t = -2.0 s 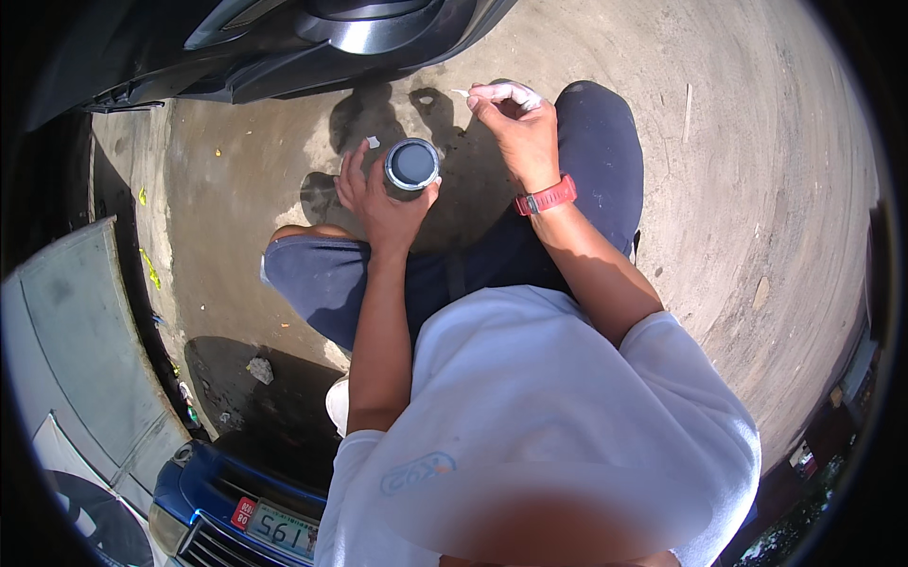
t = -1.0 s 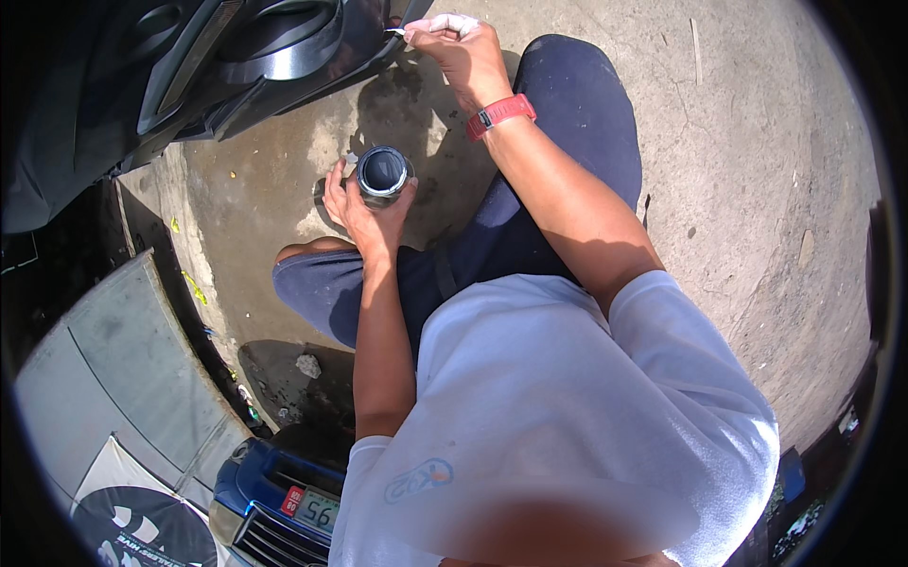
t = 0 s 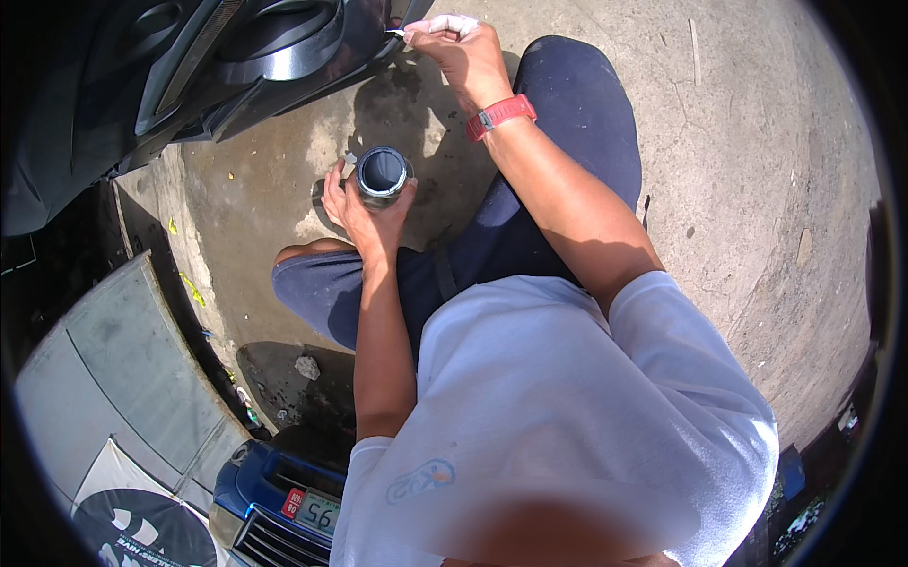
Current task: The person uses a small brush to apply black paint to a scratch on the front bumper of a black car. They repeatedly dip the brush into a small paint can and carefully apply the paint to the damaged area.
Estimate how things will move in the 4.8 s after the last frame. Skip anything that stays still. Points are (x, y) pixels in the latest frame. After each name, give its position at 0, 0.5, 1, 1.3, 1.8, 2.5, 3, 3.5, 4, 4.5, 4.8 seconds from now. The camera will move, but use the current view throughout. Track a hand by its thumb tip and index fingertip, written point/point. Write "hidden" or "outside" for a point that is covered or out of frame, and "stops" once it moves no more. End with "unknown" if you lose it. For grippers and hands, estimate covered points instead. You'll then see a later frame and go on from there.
small open paint can: (382, 174) (381, 175) (382, 174) (382, 174) (380, 174) (380, 175) (380, 174) (387, 174) (401, 168) stops
small white touch-up brush: (397, 31) (400, 32) (399, 31) (399, 31) (408, 39) (401, 40) (401, 40) (403, 84) (409, 153) (411, 152) (396, 124)
left hand: (409, 187)/(360, 171) (409, 187)/(361, 170) (409, 186)/(361, 170) (409, 186)/(361, 170) (409, 186)/(361, 169) (409, 187)/(360, 171) (409, 187)/(360, 171) (414, 187)/(366, 167) (422, 185)/(382, 155) stops
right hand: (406, 39)/(405, 33) (408, 39)/(408, 34) (407, 37)/(407, 33) (407, 38)/(407, 33) (413, 45)/(414, 42) (409, 45)/(409, 40) (410, 45)/(410, 43) (416, 86)/(416, 81) (422, 157)/(414, 149) (425, 157)/(416, 149) (409, 123)/(407, 117)

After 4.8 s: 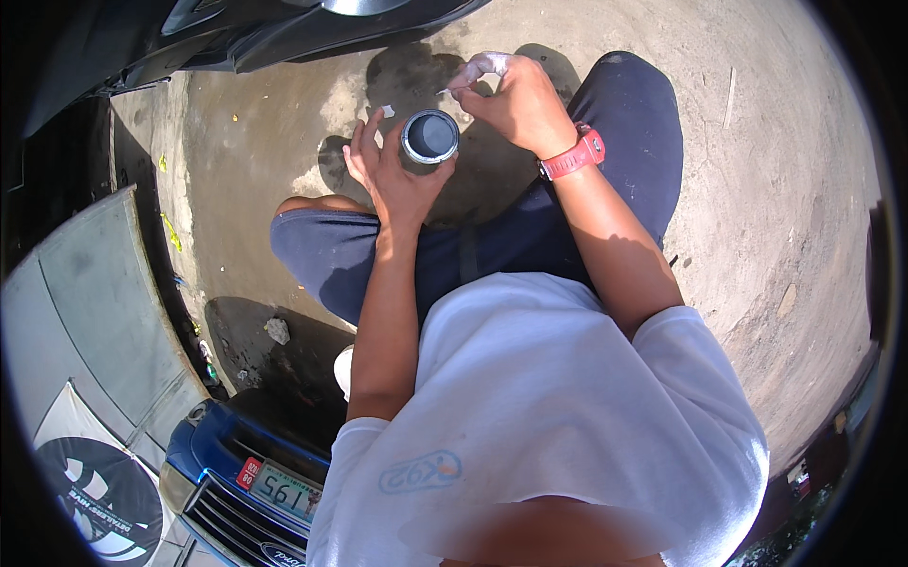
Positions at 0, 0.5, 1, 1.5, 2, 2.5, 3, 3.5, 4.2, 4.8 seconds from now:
small open paint can: (430, 139) (415, 142) stops
small white touch-up brush: (447, 91) (470, 11) stops
left hand: (449, 160)/(411, 124) (438, 162)/(396, 130) stops
right hand: (461, 93)/(460, 87) (475, 18)/(476, 15) (468, 18)/(469, 15) stops

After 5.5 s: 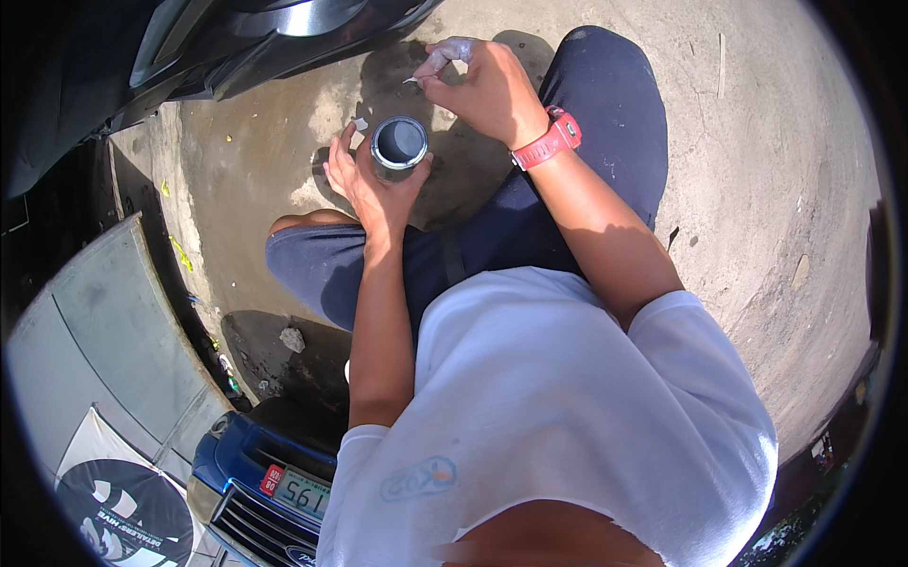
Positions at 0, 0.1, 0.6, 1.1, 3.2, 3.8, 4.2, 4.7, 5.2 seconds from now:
small open paint can: (399, 146) (404, 143) (417, 138) (407, 137) (392, 152) (393, 147) (390, 150) stops
small white touch-up brush: (413, 81) (410, 106) (431, 121) hidden (423, 14) (423, 12) outside outside outside
left hand: (425, 162)/(379, 136) (429, 160)/(382, 130) (435, 157)/(397, 122) (431, 155)/(383, 128) (418, 170)/(373, 145) (417, 163)/(372, 142) stops
right hand: (429, 81)/(427, 73) (426, 109)/(420, 99) (443, 129)/(437, 119) (441, 54)/(441, 50) (427, 19)/(431, 18) (433, 16)/(436, 15) outside outside outside

